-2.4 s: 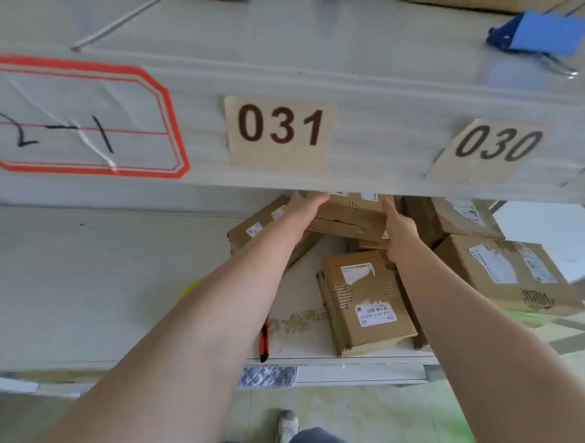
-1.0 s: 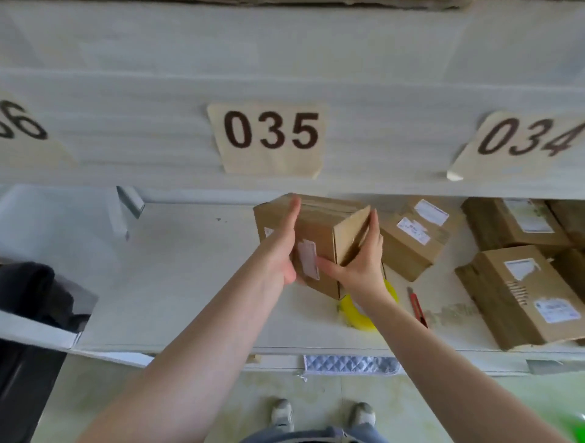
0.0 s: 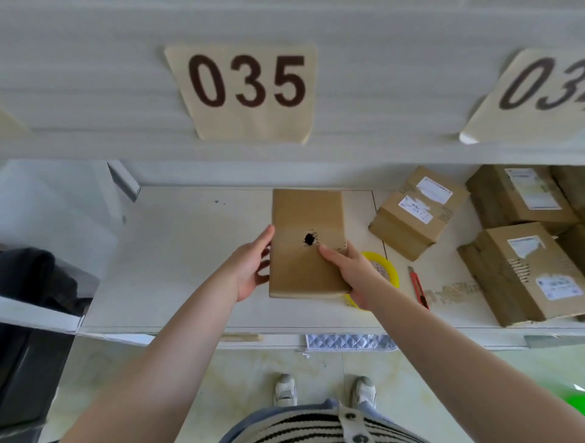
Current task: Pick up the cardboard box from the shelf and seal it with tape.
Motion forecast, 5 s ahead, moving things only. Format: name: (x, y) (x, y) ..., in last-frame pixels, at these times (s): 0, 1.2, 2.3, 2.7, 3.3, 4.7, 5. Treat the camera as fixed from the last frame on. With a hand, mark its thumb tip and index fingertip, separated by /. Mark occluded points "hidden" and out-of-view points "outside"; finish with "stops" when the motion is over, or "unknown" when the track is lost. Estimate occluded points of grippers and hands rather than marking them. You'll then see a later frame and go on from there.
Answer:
cardboard box with a hole: (308, 243) (299, 271) stops
yellow tape roll: (373, 279) (368, 247) (344, 248) (326, 257) (324, 258) (363, 276) (365, 283)
left hand: (278, 229)/(285, 242) (287, 261)/(259, 258) (256, 238)/(248, 246) (256, 258)/(251, 266) (259, 260)/(249, 264) (264, 256)/(261, 277) (275, 258)/(266, 279)
right hand: (319, 246)/(323, 240) (362, 259)/(372, 267) (320, 238)/(348, 245) (297, 245)/(331, 244) (293, 245)/(325, 247) (325, 264)/(360, 264) (324, 263)/(353, 268)

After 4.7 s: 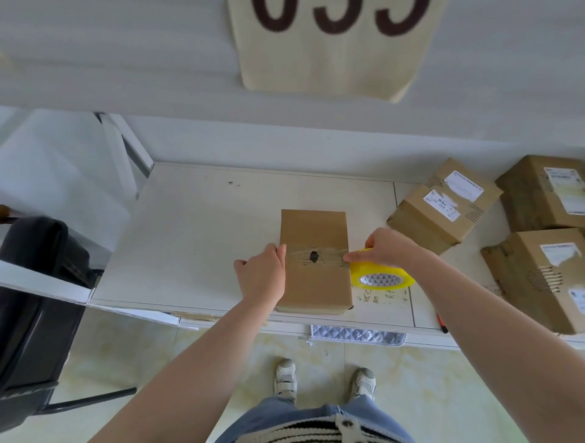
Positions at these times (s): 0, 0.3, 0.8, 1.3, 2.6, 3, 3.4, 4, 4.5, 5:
cardboard box with a hole: (314, 260) (315, 262) (318, 263) (317, 264) (318, 265) (311, 264) (299, 259) (290, 266) (325, 259) (316, 259)
yellow tape roll: (381, 271) (381, 279) (381, 283) (382, 279) (380, 279) (376, 277) (364, 265) (353, 275) (381, 245) (341, 247)
left hand: (277, 243)/(272, 264) (288, 246)/(278, 266) (317, 231)/(306, 211) (339, 236)/(323, 204) (312, 246)/(282, 218) (345, 250)/(281, 223) (318, 246)/(262, 219) (325, 255)/(259, 219) (334, 232)/(284, 216) (301, 236)/(282, 218)
right hand: (341, 256)/(378, 258) (340, 255)/(369, 262) (342, 260)/(374, 269) (339, 260)/(376, 263) (339, 259)/(374, 268) (356, 253)/(363, 262) (337, 242)/(362, 256) (319, 249)/(351, 263) (335, 221)/(378, 217) (298, 228)/(334, 225)

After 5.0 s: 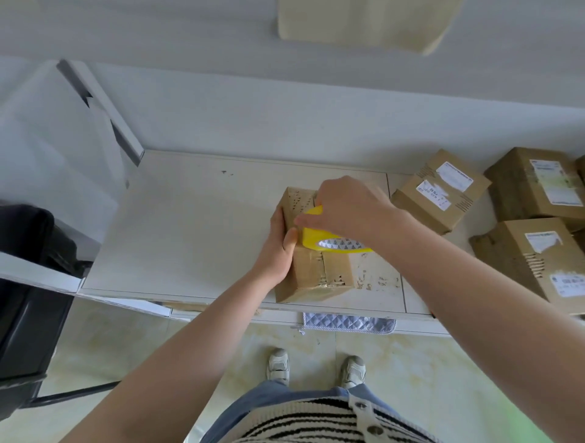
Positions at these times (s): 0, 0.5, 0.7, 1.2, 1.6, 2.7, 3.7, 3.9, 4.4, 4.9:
cardboard box with a hole: (314, 246) (303, 245) (304, 244) (304, 241) (304, 243) (315, 248) (295, 249) (297, 250) (302, 247) (320, 246)
yellow tape roll: (338, 233) (337, 229) (384, 235) (365, 256) (363, 261) (368, 246) (364, 251) (368, 261) (369, 258) (378, 240)
left hand: (298, 224)/(278, 206) (289, 228)/(276, 211) (289, 228)/(278, 209) (290, 227)/(287, 207) (319, 231)/(277, 210) (328, 241)/(280, 217) (274, 233)/(274, 239) (275, 234)/(277, 240) (295, 239)/(288, 244) (298, 239)/(276, 220)
right hand: (296, 214)/(332, 211) (290, 209)/(331, 207) (330, 219)/(366, 215) (331, 236)/(351, 245) (329, 239)/(354, 250) (336, 223)/(354, 238) (317, 231)/(353, 230) (325, 240)/(356, 244) (331, 243)/(358, 249) (328, 220)/(362, 221)

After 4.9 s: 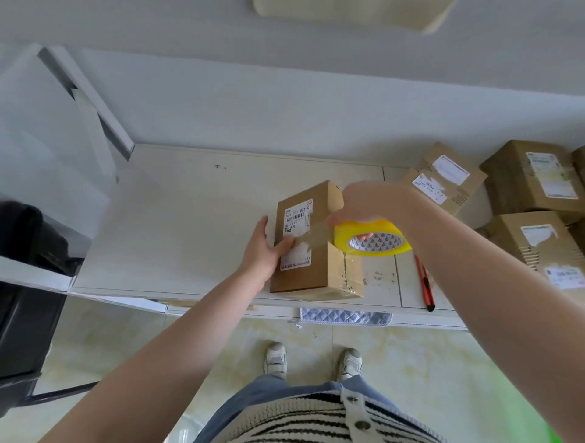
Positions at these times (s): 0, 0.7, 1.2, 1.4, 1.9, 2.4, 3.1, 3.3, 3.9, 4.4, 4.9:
cardboard box with a hole: (315, 242) (294, 243) (275, 243) (275, 244) (276, 245) (298, 242) (285, 239) (282, 238) (306, 246) (294, 250) (300, 250)
yellow tape roll: (373, 236) (360, 241) (325, 232) (321, 233) (348, 254) (362, 249) (354, 242) (344, 240) (354, 236) (306, 235) (365, 253)
left hand: (293, 235)/(270, 215) (310, 223)/(274, 197) (265, 217)/(258, 224) (275, 217)/(274, 227) (264, 224)/(268, 229) (283, 223)/(285, 229) (305, 224)/(279, 187) (303, 221)/(254, 184) (302, 231)/(269, 204) (266, 227)/(262, 225) (271, 228)/(279, 231)
right hand: (322, 216)/(357, 217) (316, 206)/(350, 224) (285, 203)/(311, 217) (278, 199)/(313, 214) (308, 229)/(337, 240) (326, 227)/(352, 240) (323, 209)/(350, 225) (311, 210)/(335, 226) (314, 209)/(348, 217) (264, 219)/(302, 219) (315, 224)/(355, 228)

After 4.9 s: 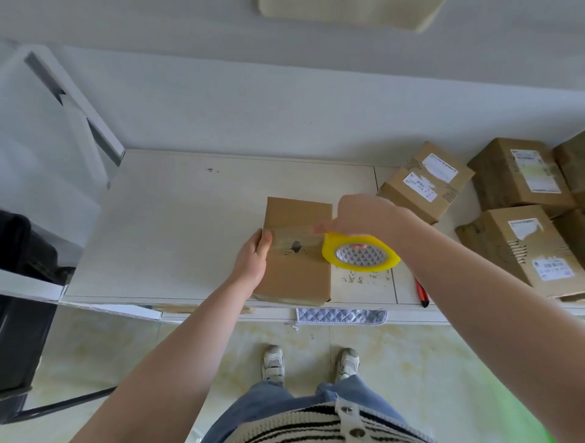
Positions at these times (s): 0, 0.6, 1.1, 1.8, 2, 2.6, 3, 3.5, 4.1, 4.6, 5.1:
cardboard box with a hole: (296, 250) (299, 251) (306, 253) stops
yellow tape roll: (360, 251) (368, 261) (371, 258) (373, 253) (376, 253) (383, 253) (379, 252) stops
red utility knife: (421, 291) (421, 291) (421, 291) (421, 291) (421, 291) (421, 291) (418, 265) (400, 231) (388, 260) (380, 266) (423, 272)
left hand: (267, 229)/(274, 232) (269, 233)/(279, 238) (292, 234)/(273, 207) (330, 234)/(308, 200) (334, 239)/(309, 200) stops
right hand: (311, 223)/(350, 227) (319, 239)/(358, 245) (324, 239)/(360, 244) (345, 237)/(360, 242) (337, 241)/(362, 239) (351, 223)/(370, 230) (413, 273)/(426, 271) (387, 224)/(393, 217) (365, 247)/(377, 252) (356, 253)/(365, 253) (422, 261)/(413, 264)

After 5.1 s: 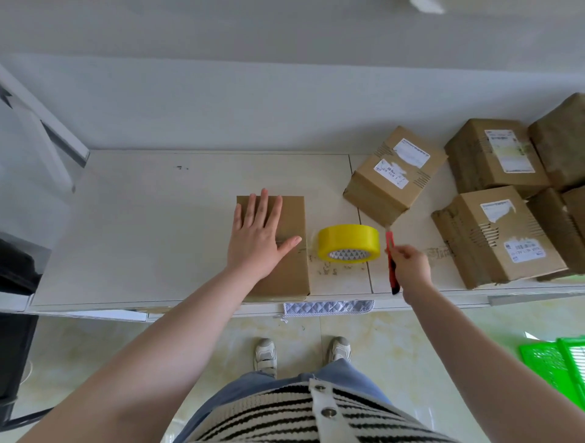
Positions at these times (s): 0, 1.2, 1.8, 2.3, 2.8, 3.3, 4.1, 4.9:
yellow tape roll: (348, 243) (351, 254) (352, 245) (325, 238) (326, 242) (328, 227) (346, 215) (354, 247)
red utility knife: (392, 261) (389, 277) stops
left hand: (297, 235)/(277, 195) (298, 235)/(276, 195) (343, 220)/(338, 215) (325, 193)/(321, 195) (313, 195)/(320, 191) (312, 190)/(306, 204) (312, 179)/(295, 181) (253, 235)/(252, 245)
right hand: (395, 250)/(386, 252) (324, 238)/(323, 238) (355, 228)/(347, 214) (333, 206)/(331, 207) (333, 197)/(331, 208) (328, 205)/(341, 196) (375, 217)/(363, 218) (307, 242)/(307, 228)

